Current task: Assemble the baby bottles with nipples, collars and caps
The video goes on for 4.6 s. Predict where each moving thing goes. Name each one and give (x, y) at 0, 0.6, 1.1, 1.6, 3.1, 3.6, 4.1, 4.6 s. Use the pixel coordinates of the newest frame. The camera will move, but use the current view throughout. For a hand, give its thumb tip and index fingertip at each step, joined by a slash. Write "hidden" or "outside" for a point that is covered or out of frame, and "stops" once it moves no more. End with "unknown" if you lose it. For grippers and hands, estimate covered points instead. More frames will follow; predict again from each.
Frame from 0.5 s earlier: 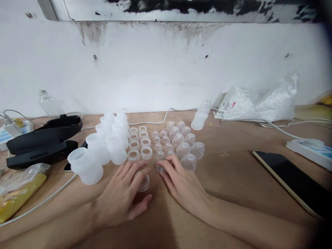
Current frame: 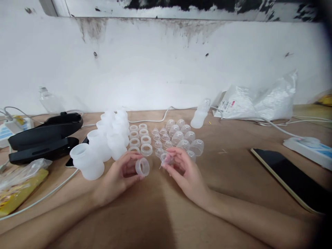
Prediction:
translucent screw collar: (143, 167) (143, 167) (151, 168) (150, 170) (150, 171) (153, 170) (153, 166) (153, 165)
clear silicone nipple: (165, 159) (162, 159) (155, 162) (154, 165) (151, 170) (153, 169) (153, 167) (153, 170)
left hand: (144, 175)/(143, 160) (145, 175)/(141, 163) (152, 179)/(146, 164) (153, 180)/(145, 165) (153, 179)/(151, 164) (155, 164)/(154, 167) (155, 165)/(153, 164) (155, 167)/(148, 164)
right hand: (166, 163)/(167, 152) (165, 163)/(161, 150) (166, 172)/(152, 167) (165, 176)/(151, 168) (152, 165)/(152, 167) (152, 163)/(155, 167) (154, 163)/(154, 161) (153, 166)/(156, 163)

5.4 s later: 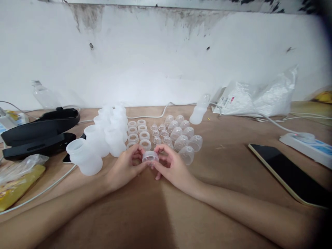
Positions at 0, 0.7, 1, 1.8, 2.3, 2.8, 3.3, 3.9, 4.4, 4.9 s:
translucent screw collar: (150, 158) (152, 156) (153, 162) (151, 159) (151, 166) (158, 159) (161, 149) (161, 152) (157, 167) (159, 166)
clear silicone nipple: (150, 162) (152, 158) (153, 162) (151, 164) (155, 166) (160, 157) (163, 148) (164, 150) (165, 165) (167, 165)
frosted baby bottle body: (85, 158) (85, 158) (85, 158) (85, 158) (85, 158) (87, 161) (139, 164) (139, 163) (131, 174) (137, 171)
left hand: (153, 161)/(147, 157) (151, 156)/(147, 156) (153, 158)/(150, 162) (147, 160)/(147, 160) (148, 179)/(149, 161) (93, 168)/(88, 147) (141, 173)/(143, 156) (141, 170)/(143, 154) (138, 160)/(144, 175) (139, 178)/(147, 158)
right hand: (151, 160)/(155, 153) (153, 155)/(154, 152) (155, 158)/(158, 160) (150, 162)/(154, 155) (151, 162)/(150, 144) (162, 158)/(156, 148) (165, 148)/(158, 140) (164, 153)/(158, 142) (157, 179)/(153, 162) (155, 175)/(150, 158)

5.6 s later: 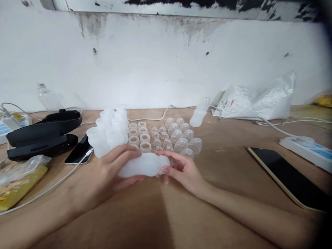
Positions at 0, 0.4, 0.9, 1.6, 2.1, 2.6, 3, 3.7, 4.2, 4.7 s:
translucent screw collar: (164, 165) (164, 165) (163, 167) (165, 165) (156, 161) (152, 154) (149, 149) (155, 158) (156, 161) (164, 160)
clear silicone nipple: (172, 165) (172, 165) (171, 166) (174, 165) (164, 158) (161, 150) (157, 145) (163, 155) (164, 159) (174, 155)
frosted baby bottle body: (140, 165) (139, 165) (142, 169) (140, 166) (134, 169) (131, 162) (129, 160) (133, 166) (133, 168) (141, 170)
clear dome cap: (187, 154) (187, 154) (187, 154) (187, 154) (185, 156) (184, 151) (173, 147) (167, 154) (166, 159) (177, 154)
left hand: (137, 174)/(142, 158) (139, 169)/(138, 152) (135, 179)/(144, 163) (139, 178)/(140, 154) (136, 173)/(132, 164) (132, 163)/(128, 161) (130, 158)/(127, 159) (134, 165)/(131, 162) (134, 166)/(132, 163) (137, 180)/(138, 162)
right hand: (159, 170)/(155, 155) (160, 176)/(157, 156) (158, 170)/(154, 158) (159, 174)/(157, 156) (187, 161)/(182, 147) (190, 147)/(185, 142) (179, 142)/(175, 144) (168, 160)/(168, 145) (164, 167)/(162, 150) (175, 162)/(171, 143)

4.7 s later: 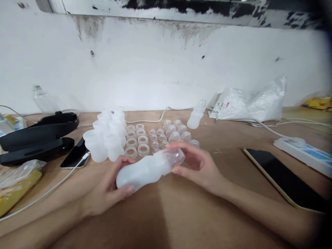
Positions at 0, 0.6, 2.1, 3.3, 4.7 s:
translucent screw collar: (162, 163) (215, 115) (207, 119) stops
clear silicone nipple: (172, 158) (219, 109) (211, 112) stops
frosted baby bottle body: (139, 174) (208, 127) (202, 127) stops
clear dome cap: (174, 157) (220, 109) (212, 111) stops
translucent screw collar: (143, 150) (143, 150) (143, 150) (145, 154) (143, 162)
clear silicone nipple: (167, 152) (167, 152) (167, 152) (167, 152) (158, 150)
left hand: (135, 184)/(136, 166) (138, 180)/(144, 168) unknown
right hand: (172, 165)/(168, 146) (211, 115)/(218, 108) unknown

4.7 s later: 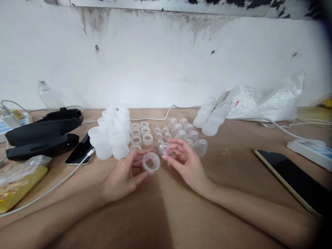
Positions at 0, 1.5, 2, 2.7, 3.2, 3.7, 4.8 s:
translucent screw collar: (151, 162) (156, 173) (153, 168) (155, 171) (156, 173) (155, 175) (156, 176)
clear silicone nipple: (165, 149) (156, 169) (153, 162) (155, 165) (156, 169) stops
left hand: (153, 172)/(151, 157) (156, 169)/(156, 171) (152, 172)/(151, 168) (151, 173)/(150, 174) (155, 171)/(155, 171) (151, 180)/(151, 175) (150, 182)/(152, 178)
right hand: (165, 156)/(167, 145) (159, 169)/(159, 170) (161, 172)/(158, 168) (162, 173)/(160, 172) (160, 170)/(159, 172) (161, 179)/(156, 171) (162, 181)/(157, 175)

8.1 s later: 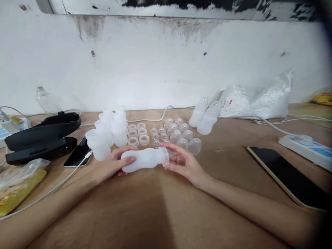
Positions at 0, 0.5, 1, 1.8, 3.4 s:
left hand: (138, 155)/(141, 154) (134, 165)/(144, 156) (133, 165)/(140, 157) (132, 165)/(135, 144) (138, 171)/(141, 148)

